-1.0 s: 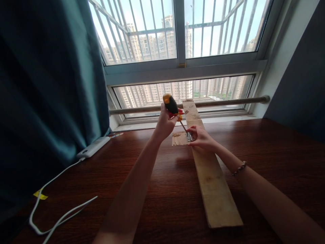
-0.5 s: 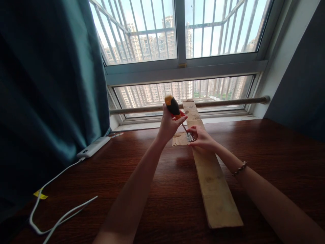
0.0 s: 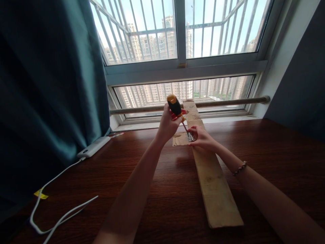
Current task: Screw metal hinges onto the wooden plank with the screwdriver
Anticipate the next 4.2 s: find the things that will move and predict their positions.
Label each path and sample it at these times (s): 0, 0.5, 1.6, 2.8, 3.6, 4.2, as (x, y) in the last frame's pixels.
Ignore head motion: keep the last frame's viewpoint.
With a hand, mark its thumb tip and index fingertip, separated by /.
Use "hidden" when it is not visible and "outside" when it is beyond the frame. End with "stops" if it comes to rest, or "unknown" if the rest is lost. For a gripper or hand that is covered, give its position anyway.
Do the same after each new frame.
black and yellow screwdriver: (178, 113) (172, 111) (168, 152) stops
small metal screw: hidden hidden hidden (223, 150) (226, 151) (191, 135)
left hand: (185, 117)/(178, 108) (178, 109)/(170, 106) (172, 145)/(176, 143) stops
right hand: (189, 145)/(188, 131) (189, 145)/(188, 131) (189, 146)/(188, 130) (197, 134)/(198, 124) (222, 150)/(221, 147) (193, 135)/(191, 134)

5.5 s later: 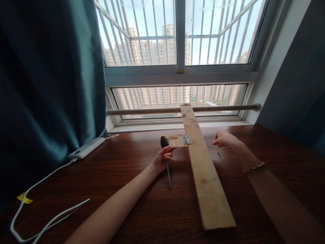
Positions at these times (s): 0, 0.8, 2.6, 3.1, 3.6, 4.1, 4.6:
small metal screw: (220, 156) (211, 141) hidden hidden hidden hidden hidden
left hand: (169, 147)/(171, 145) (169, 147)/(171, 145) (169, 147)/(171, 145) (169, 147)/(171, 145) (169, 147)/(171, 145) (170, 147)/(172, 145) (163, 145)/(163, 145)

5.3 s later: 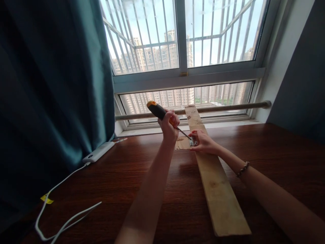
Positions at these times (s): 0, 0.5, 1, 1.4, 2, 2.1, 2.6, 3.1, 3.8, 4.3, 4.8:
black and yellow screwdriver: (165, 117) (170, 119) (172, 118) (178, 116) (181, 115) (180, 115) (179, 115) (182, 115) (184, 115) (192, 116) (190, 115)
left hand: (174, 110)/(169, 115) (178, 114)/(173, 119) (182, 113)/(177, 118) (188, 114)/(184, 117) (189, 120)/(180, 110) (189, 118)/(181, 110) (190, 115)/(181, 113) (187, 119)/(181, 106) (193, 112)/(187, 110) (204, 116)/(194, 114) (197, 117)/(194, 114)

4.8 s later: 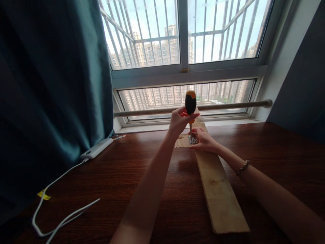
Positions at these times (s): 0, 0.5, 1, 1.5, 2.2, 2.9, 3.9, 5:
black and yellow screwdriver: (190, 112) (188, 112) (194, 113) (195, 116) (194, 115) (200, 116) (192, 117) (179, 108)
left hand: (199, 114)/(194, 111) (200, 112)/(191, 111) (201, 120)/(197, 113) (209, 120)/(198, 120) (199, 123)/(198, 116) (209, 120)/(201, 122) (197, 127)/(195, 118) (187, 111)/(182, 106)

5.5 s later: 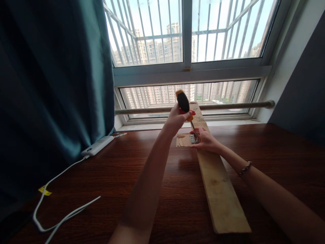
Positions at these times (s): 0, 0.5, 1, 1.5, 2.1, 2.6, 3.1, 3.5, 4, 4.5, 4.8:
black and yellow screwdriver: (186, 110) (196, 111) (195, 111) (189, 111) (192, 110) (191, 114) (200, 115) (203, 113) (203, 116) (203, 114) (206, 114)
left hand: (194, 113)/(189, 109) (202, 118)/(198, 110) (199, 119)/(197, 109) (201, 112)/(191, 111) (200, 117)/(194, 108) (208, 115)/(197, 115) (213, 120)/(203, 119) (211, 118)/(205, 116) (214, 122)/(206, 118) (205, 121)/(208, 119) (203, 118)/(209, 122)

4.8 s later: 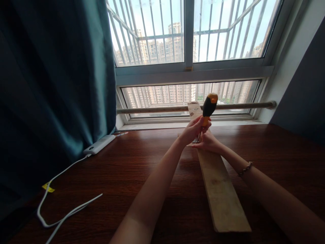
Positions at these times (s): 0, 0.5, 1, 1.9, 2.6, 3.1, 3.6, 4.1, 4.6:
black and yellow screwdriver: (207, 114) (204, 114) (206, 116) (199, 117) (203, 117) (202, 115) (203, 119) (201, 115) (199, 117)
left hand: (204, 117)/(210, 121) (210, 122)/(209, 120) (208, 126)/(210, 122) (212, 125)/(205, 124) (214, 124)/(206, 123) (203, 122)/(206, 118) (204, 126)/(207, 126) (199, 120)/(203, 119) (203, 125)/(205, 121)

